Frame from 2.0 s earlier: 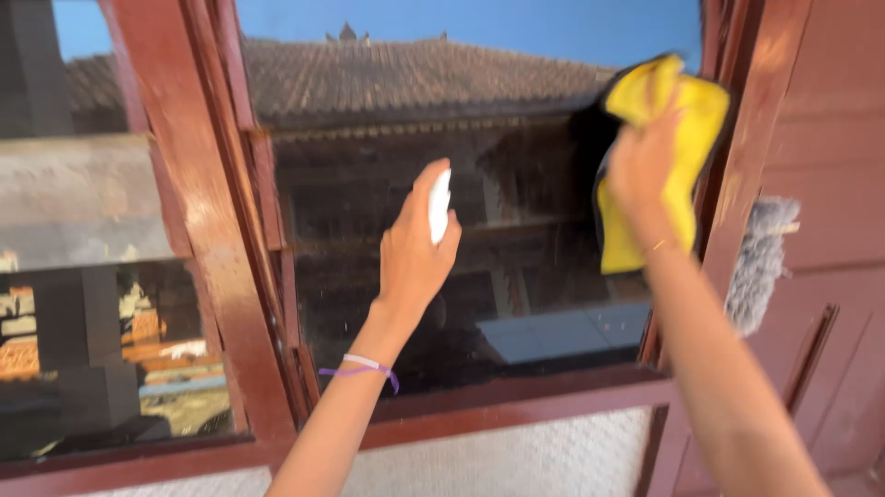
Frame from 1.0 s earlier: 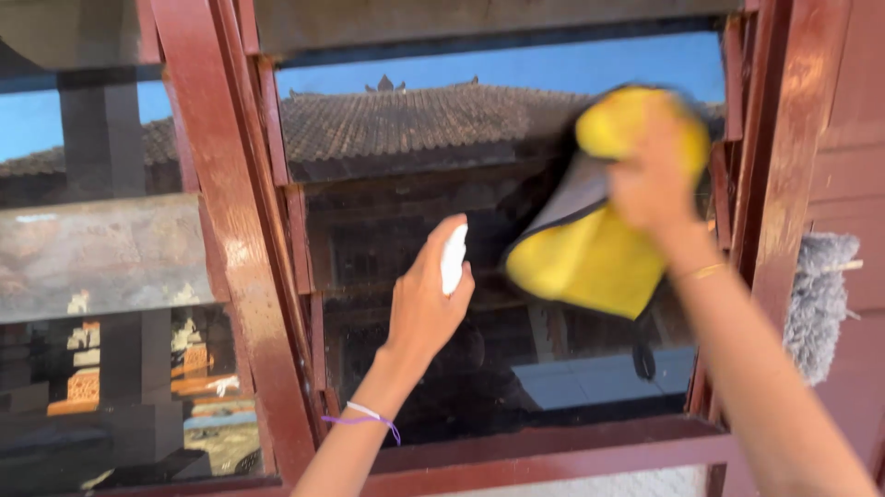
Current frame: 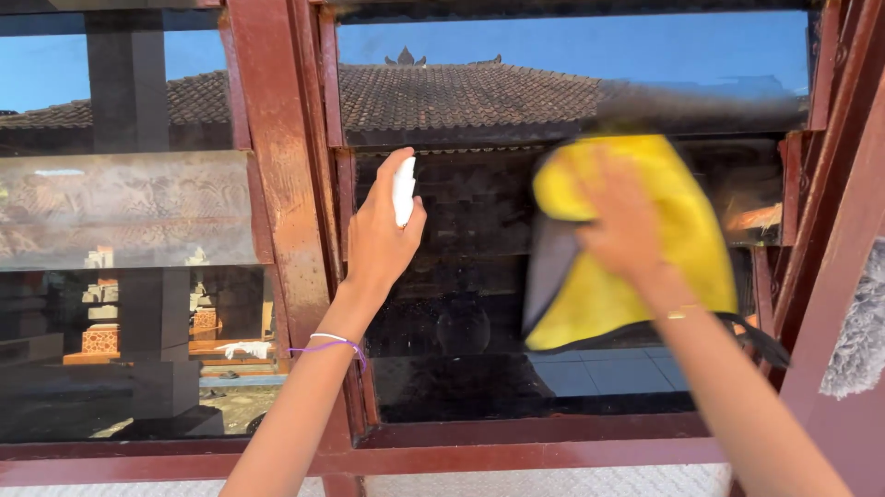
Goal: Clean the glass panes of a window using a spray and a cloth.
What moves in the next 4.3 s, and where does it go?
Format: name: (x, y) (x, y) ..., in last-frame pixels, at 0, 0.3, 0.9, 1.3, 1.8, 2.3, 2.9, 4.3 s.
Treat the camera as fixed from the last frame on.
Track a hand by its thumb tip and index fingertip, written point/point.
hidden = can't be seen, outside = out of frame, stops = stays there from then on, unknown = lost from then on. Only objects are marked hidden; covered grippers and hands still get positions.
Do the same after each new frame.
small white spray bottle: (402, 195) (401, 193) (388, 205) (355, 206) (340, 207) (341, 213) (336, 218) (329, 217)
yellow and grey cloth: (629, 246) (623, 235) (525, 241) (554, 229) (451, 231) (445, 236) (432, 254) (435, 245)
left hand: (416, 200)/(402, 150) (415, 197)/(401, 147) (403, 210)/(384, 161) (370, 209)/(347, 162) (357, 211)/(331, 159) (358, 214)/(333, 167) (352, 219)/(328, 171) (345, 217)/(320, 170)
right hand: (589, 229)/(574, 170) (574, 197)/(593, 146) (477, 215)/(495, 155) (524, 208)/(528, 154) (383, 216)/(378, 160) (382, 217)/(379, 157) (395, 243)/(383, 188) (394, 238)/(379, 183)

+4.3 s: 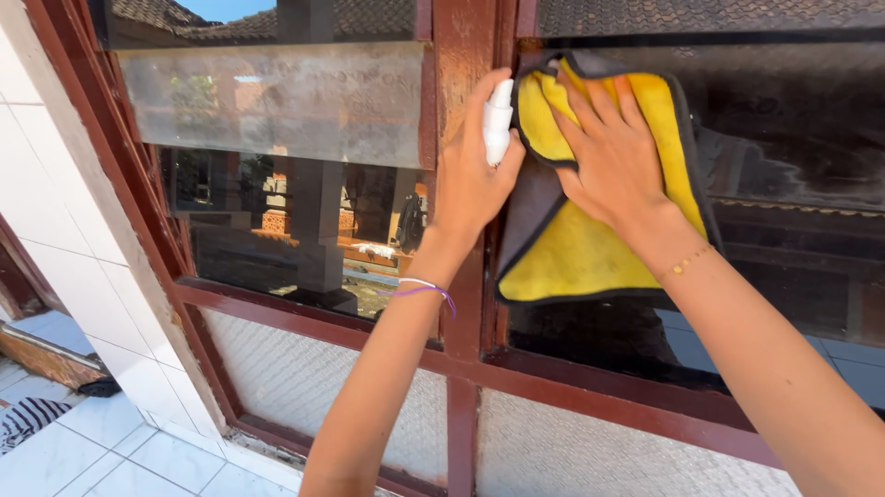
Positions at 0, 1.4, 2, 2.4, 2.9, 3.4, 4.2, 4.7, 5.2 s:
small white spray bottle: (496, 128) (497, 129) (482, 123) (484, 130) (491, 126) (499, 118) (501, 147) (498, 152) (482, 143)
yellow and grey cloth: (603, 182) (593, 184) (611, 226) (585, 163) (580, 202) (589, 221) (570, 182) (562, 197) (539, 227)
left hand: (512, 132)/(499, 71) (512, 139)/(497, 73) (498, 128)/(480, 66) (500, 133)/(479, 81) (508, 134)/(481, 81) (516, 123)/(487, 68) (516, 153)/(501, 96) (514, 158)/(497, 100) (495, 151)/(483, 91)
right hand: (556, 168)/(553, 101) (534, 156)/(544, 120) (552, 204)/(541, 150) (526, 127)/(530, 79) (530, 172)/(539, 137) (530, 188)/(551, 172) (529, 122)/(549, 94) (519, 159)/(538, 111) (500, 206)/(519, 145)

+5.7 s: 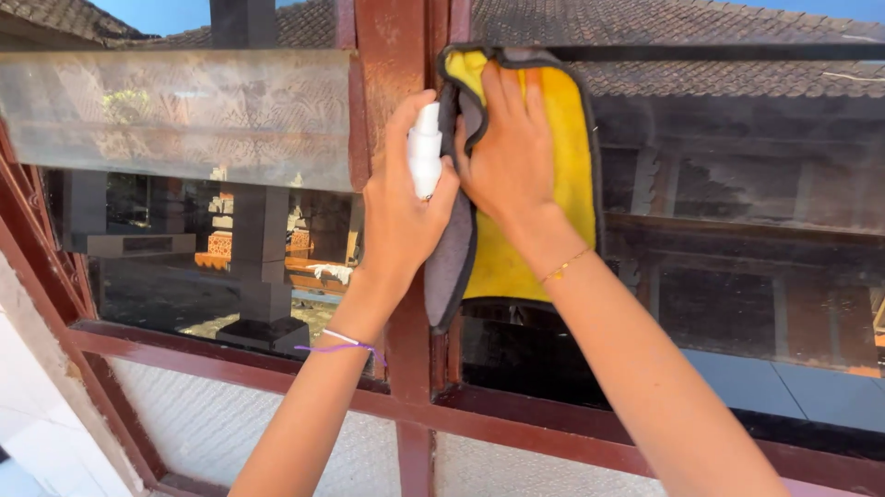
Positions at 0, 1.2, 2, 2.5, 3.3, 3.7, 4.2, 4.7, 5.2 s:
small white spray bottle: (425, 156) (454, 158) (536, 215) (495, 218) (496, 215) (542, 217) (573, 239) (654, 249) (733, 248)
yellow and grey cloth: (514, 184) (707, 285) (856, 251) (628, 277) (630, 267) (688, 324) (693, 286) outside outside
left hand: (444, 163)/(422, 94) (468, 163)/(457, 93) (546, 221)/(546, 160) (512, 224)/(496, 160) (512, 221)/(498, 157) (557, 225)/(548, 158) (593, 242)/(579, 180) (675, 256)/(672, 191) (752, 258)/(757, 184)
right hand: (461, 120)/(488, 75) (669, 216)/(716, 164) (799, 178)/outside (565, 248)/(563, 190) (576, 211)/(606, 141) (675, 277)/(688, 223) (621, 225)/(623, 158) (848, 271)/outside outside

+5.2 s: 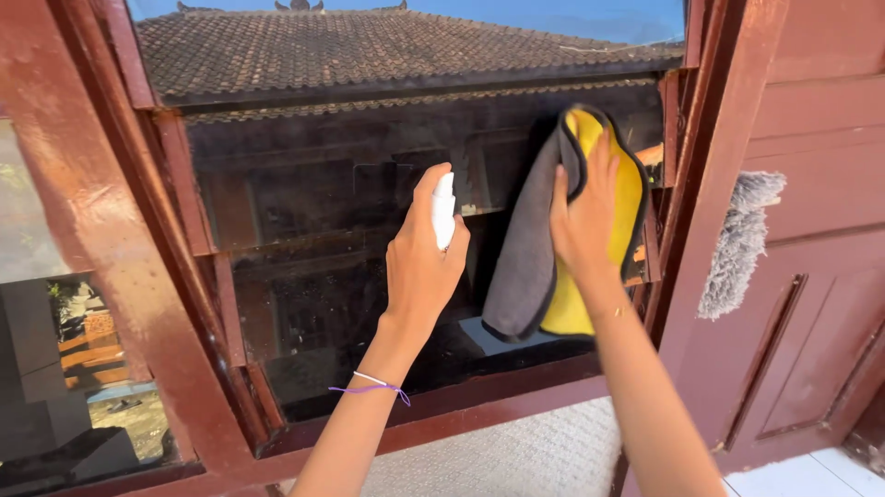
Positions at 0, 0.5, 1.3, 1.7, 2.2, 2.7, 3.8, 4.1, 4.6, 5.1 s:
small white spray bottle: (442, 215) (457, 220) (483, 227) (482, 229) (486, 238) (484, 250) (481, 294) (504, 298) (575, 291) (571, 271)
yellow and grey cloth: (570, 228) (577, 207) (564, 227) (575, 193) (578, 188) (585, 239) (560, 294) (594, 278) (661, 365) (683, 344)
left hand: (457, 219)/(439, 164) (470, 224)/(455, 171) (496, 230)/(485, 182) (496, 232)/(484, 184) (503, 242)/(489, 192) (500, 254)/(487, 205) (499, 297)/(485, 251) (521, 303)/(508, 254) (579, 296)/(580, 251) (573, 275)/(570, 235)
right hand: (551, 170)/(582, 127) (562, 154)/(577, 111) (553, 178)/(579, 132) (572, 148)/(604, 88) (564, 141)/(596, 91) (567, 205)/(602, 162) (554, 265)/(555, 208) (579, 255)/(592, 210) (688, 329)/(671, 304) (724, 302)/(698, 282)

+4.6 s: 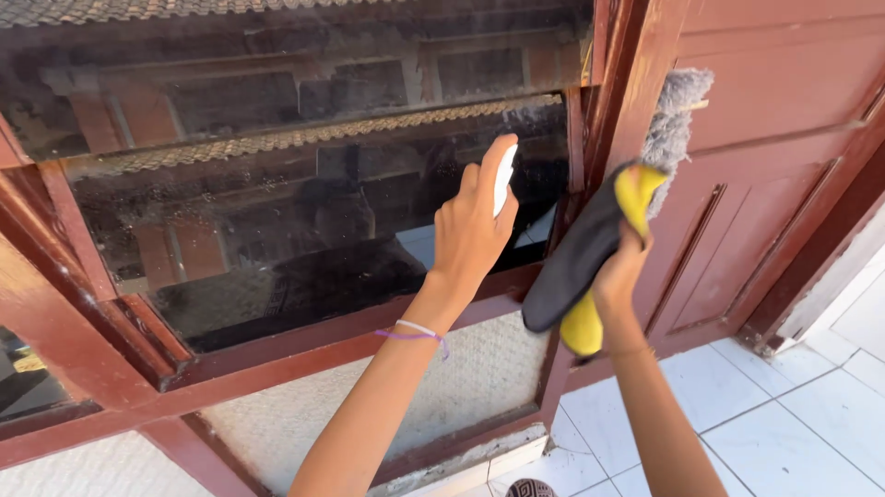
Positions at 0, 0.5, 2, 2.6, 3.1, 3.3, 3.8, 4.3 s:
small white spray bottle: (502, 184) (502, 163) (393, 216) (403, 218) (462, 224) (473, 229) (464, 230) (454, 234)
yellow and grey cloth: (595, 260) (617, 238) (545, 202) (550, 206) (543, 248) (547, 217) (548, 238) (545, 243)
left hand: (507, 190)/(506, 136) (505, 168)/(500, 120) (406, 215)/(389, 169) (415, 218)/(400, 171) (470, 228)/(462, 183) (482, 235)/(477, 187) (474, 235)/(465, 189) (467, 237)/(455, 192)
right hand: (623, 222)/(610, 198) (660, 193)/(639, 172) (533, 171)/(549, 118) (540, 177)/(553, 116) (529, 232)/(541, 174) (527, 191)/(531, 126) (525, 213)/(524, 159) (527, 215)/(528, 165)

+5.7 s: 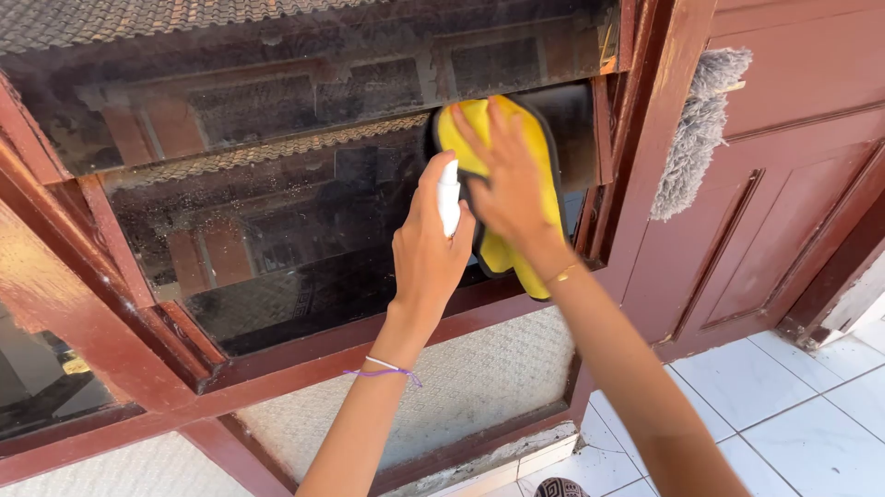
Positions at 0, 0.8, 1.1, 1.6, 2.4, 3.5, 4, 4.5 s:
small white spray bottle: (448, 202) (375, 199) (361, 205) (402, 211) (442, 210) (423, 230) (414, 219) (463, 223)
yellow and grey cloth: (501, 191) (571, 186) (441, 197) (562, 187) (564, 188) (566, 201) (514, 204) (591, 202)
left hand: (463, 204)/(443, 154) (391, 202)/(365, 148) (377, 205)/(349, 153) (417, 213)/(398, 162) (454, 213)/(438, 163) (437, 231)/(422, 184) (427, 221)/(411, 171) (474, 227)/(466, 177)
right hand: (474, 177)/(456, 109) (553, 140)/(567, 95) (411, 176)/(407, 106) (555, 131)/(564, 83) (553, 155)/(557, 100) (545, 172)/(535, 110) (483, 185)/(461, 118) (568, 166)/(572, 109)

